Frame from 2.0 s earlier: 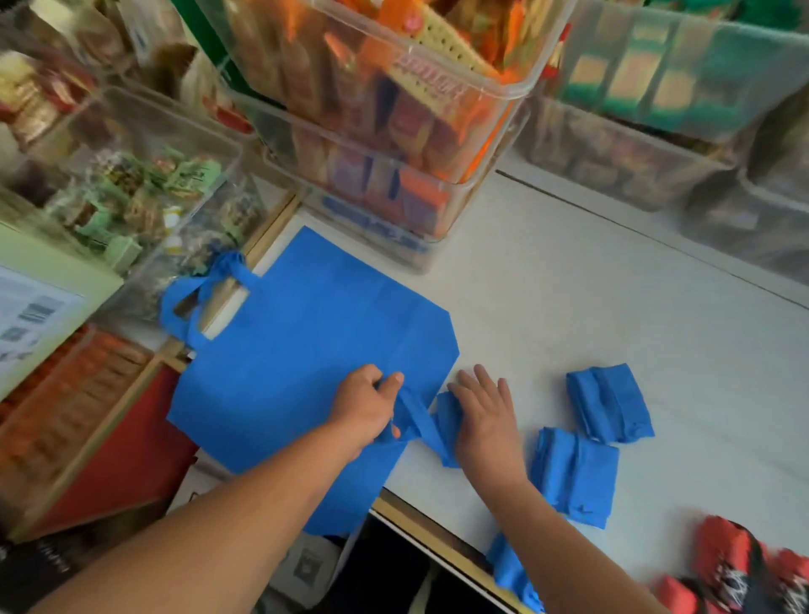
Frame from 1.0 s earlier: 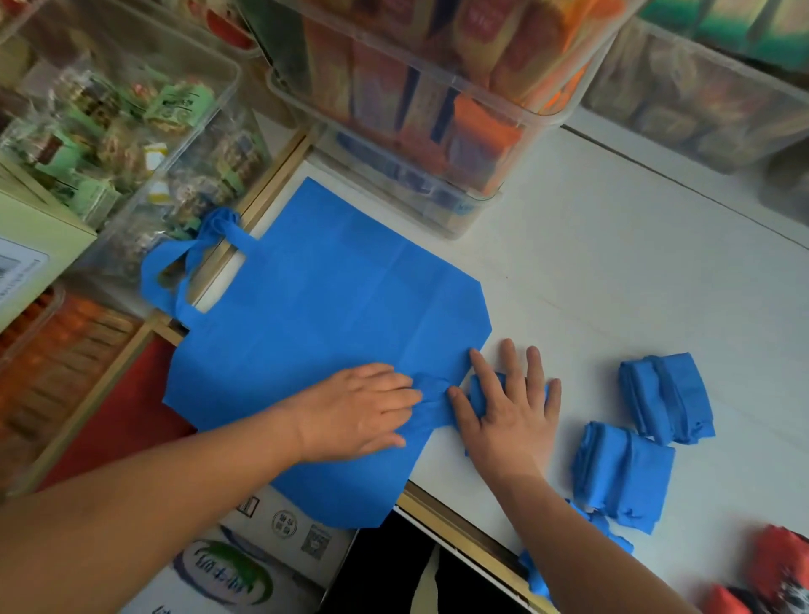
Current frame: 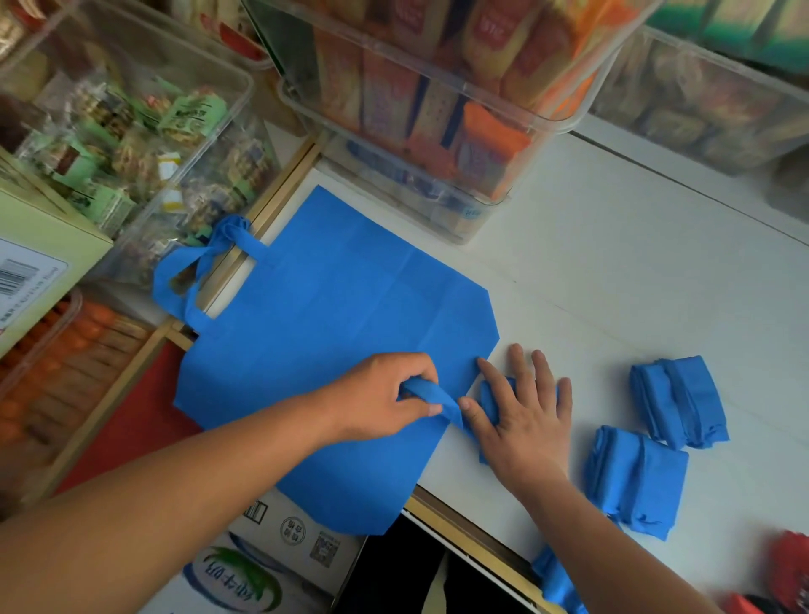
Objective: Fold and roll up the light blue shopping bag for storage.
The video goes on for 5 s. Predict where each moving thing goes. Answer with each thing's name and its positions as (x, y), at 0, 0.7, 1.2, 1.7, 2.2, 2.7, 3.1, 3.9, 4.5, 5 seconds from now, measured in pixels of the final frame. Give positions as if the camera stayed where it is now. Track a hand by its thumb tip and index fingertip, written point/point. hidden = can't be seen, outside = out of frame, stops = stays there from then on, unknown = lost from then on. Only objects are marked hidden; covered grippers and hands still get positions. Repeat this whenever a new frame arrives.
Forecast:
left hand: (438, 405)/(428, 395) (416, 407)/(398, 402) (418, 381)/(408, 391) (423, 387)/(415, 390) (416, 361)/(411, 381) (398, 381)/(416, 387) (397, 434)/(396, 413) (446, 362)/(423, 374) (426, 387)/(413, 412) (431, 372)/(420, 395)
right hand: (470, 395)/(484, 358) (448, 407)/(481, 360) (468, 392)/(482, 360) (456, 401)/(481, 367) (460, 402)/(481, 372) (466, 391)/(481, 356) (461, 391)/(479, 341) (475, 382)/(480, 337) (469, 388)/(479, 344) (503, 383)/(524, 330)

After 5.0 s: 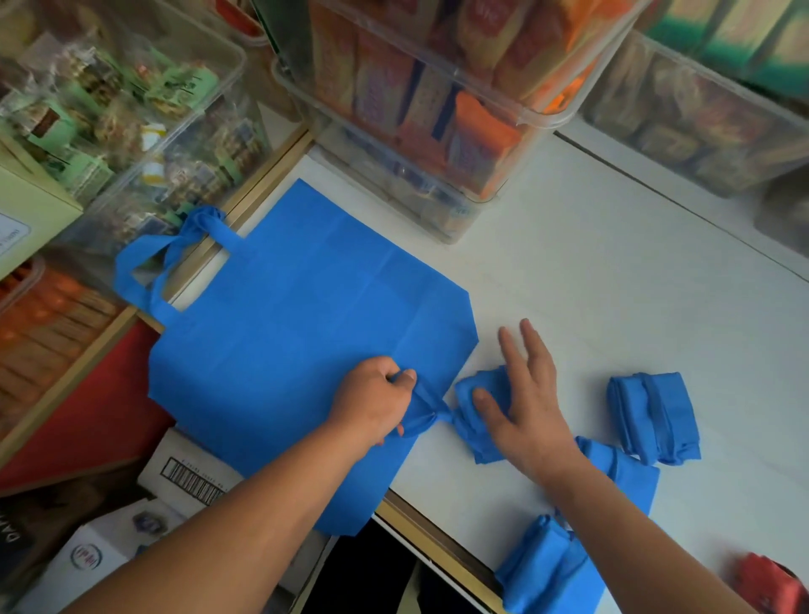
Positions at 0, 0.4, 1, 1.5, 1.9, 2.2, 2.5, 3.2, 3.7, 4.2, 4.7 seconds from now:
light blue shopping bag: (485, 414) (488, 404) (665, 532) outside outside outside outside outside outside outside outside
left hand: (408, 370)/(395, 393) (416, 355)/(400, 379) (648, 418)/(604, 443) outside outside outside outside (778, 449)/outside (804, 500)/(765, 477) outside (762, 527)/(801, 537)
right hand: (480, 386)/(506, 334) (469, 384)/(505, 378) (702, 590)/(692, 505) outside outside outside outside (774, 506)/(778, 422) outside outside outside/(804, 594)

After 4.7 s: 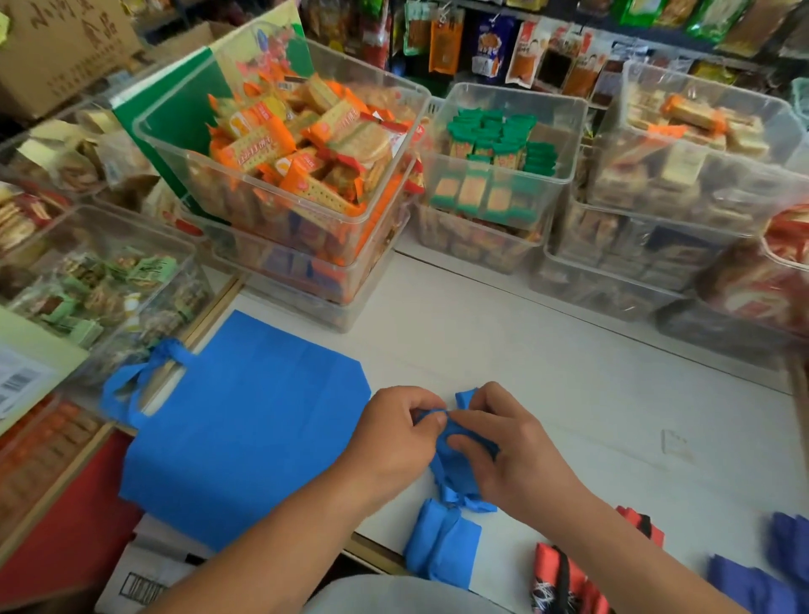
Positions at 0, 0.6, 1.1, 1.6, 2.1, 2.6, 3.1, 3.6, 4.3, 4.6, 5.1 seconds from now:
light blue shopping bag: (460, 451) (433, 439) (422, 412) (445, 422) (444, 407) (431, 385) (437, 401) (430, 407) (411, 414) (400, 479) (396, 479)
left hand: (437, 415)/(449, 414) (407, 384)/(428, 372) (399, 377)/(417, 371) (420, 375)/(426, 363) (418, 379)/(426, 351) (409, 357)/(412, 337) (423, 377)/(418, 357) (407, 421)/(408, 377) (410, 430)/(395, 400) (393, 493)/(386, 471) (390, 487)/(380, 476)
right hand: (462, 432)/(447, 433) (428, 410)/(412, 399) (415, 393)/(407, 388) (430, 385)/(448, 372) (439, 370)/(441, 370) (445, 348)/(441, 353) (448, 367)/(445, 372) (446, 415)/(440, 406) (421, 428)/(417, 421) (437, 472)/(437, 475) (449, 455)/(472, 409)

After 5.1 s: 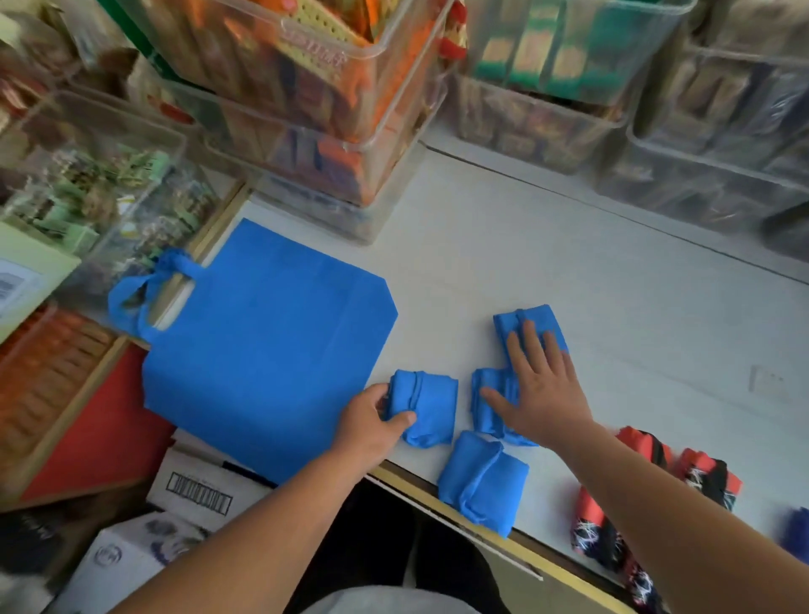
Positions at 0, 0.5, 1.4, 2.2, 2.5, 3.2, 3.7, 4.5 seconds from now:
light blue shopping bag: (423, 408) (433, 428) stops
light blue shopping bag: (268, 348) (268, 348) (268, 348) (273, 331) (465, 310) (545, 271) (520, 274) (521, 240)
left hand: (417, 416)/(406, 403) (389, 418)/(376, 403) (276, 402)/(266, 395) (332, 376)/(296, 338) (540, 404)/(477, 278) (499, 330)/(482, 278) (415, 319)/(426, 307) (439, 198)/(431, 189)
right hand: (486, 384)/(515, 335) (480, 388)/(504, 352) (318, 362)/(342, 347) (359, 278)/(342, 274) (615, 237)/(590, 225) (677, 310)/(683, 310) (559, 330)/(562, 309) (643, 267)/(636, 288)

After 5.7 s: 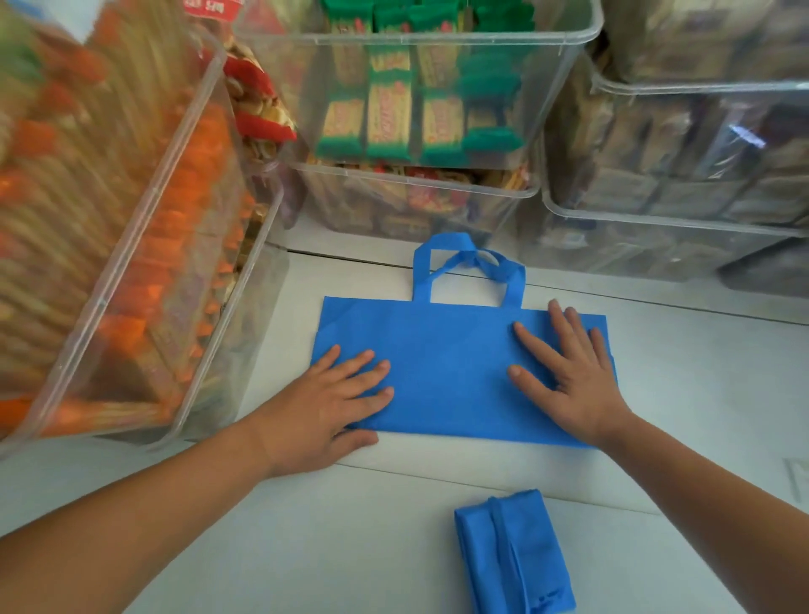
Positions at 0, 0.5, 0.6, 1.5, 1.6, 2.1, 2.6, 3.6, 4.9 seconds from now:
light blue shopping bag: (461, 371) (466, 363) (467, 363) (471, 352) (470, 357) (473, 370) (439, 373) (389, 419) (384, 387)
left hand: (374, 428)/(386, 394) (373, 355)/(342, 378) (376, 340)/(345, 362) (388, 326)/(393, 302) (385, 338)/(388, 314) (394, 386)/(390, 357) (379, 397)/(349, 405) (339, 296)/(379, 366) (378, 410)/(375, 414)
right hand: (516, 369)/(517, 323) (580, 389)/(566, 392) (582, 362)/(577, 365) (571, 317)/(577, 326) (568, 316)/(576, 328) (470, 366)/(505, 320) (440, 362)/(469, 312) (403, 394)/(390, 414) (397, 334)/(395, 320)

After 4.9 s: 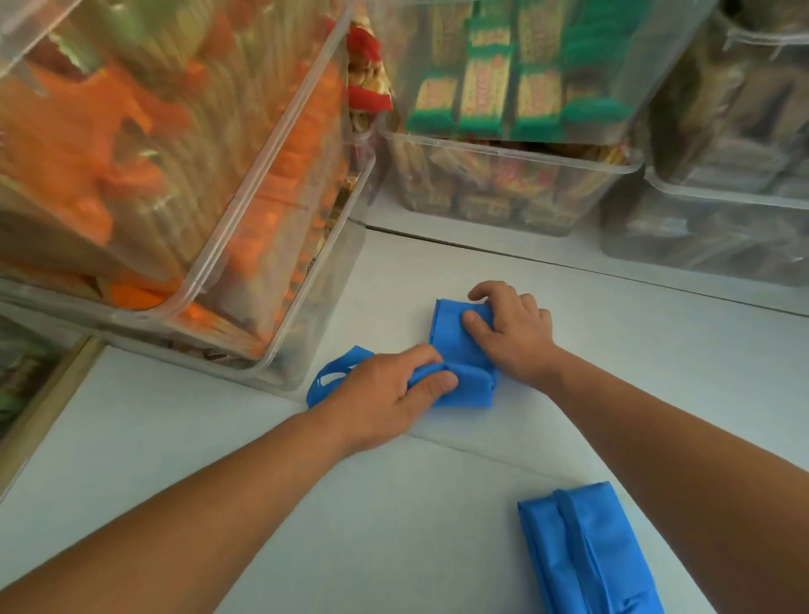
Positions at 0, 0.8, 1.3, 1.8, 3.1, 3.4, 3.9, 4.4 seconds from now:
light blue shopping bag: (455, 361) (462, 350) (475, 367) outside hidden hidden hidden hidden
left hand: (452, 377)/(446, 384) (454, 339)/(449, 294) (483, 365)/(468, 304) (524, 520)/(541, 493) unknown
right hand: (469, 311)/(467, 299) (465, 302)/(471, 311) (483, 295)/(492, 302) (590, 393)/(554, 382) unknown

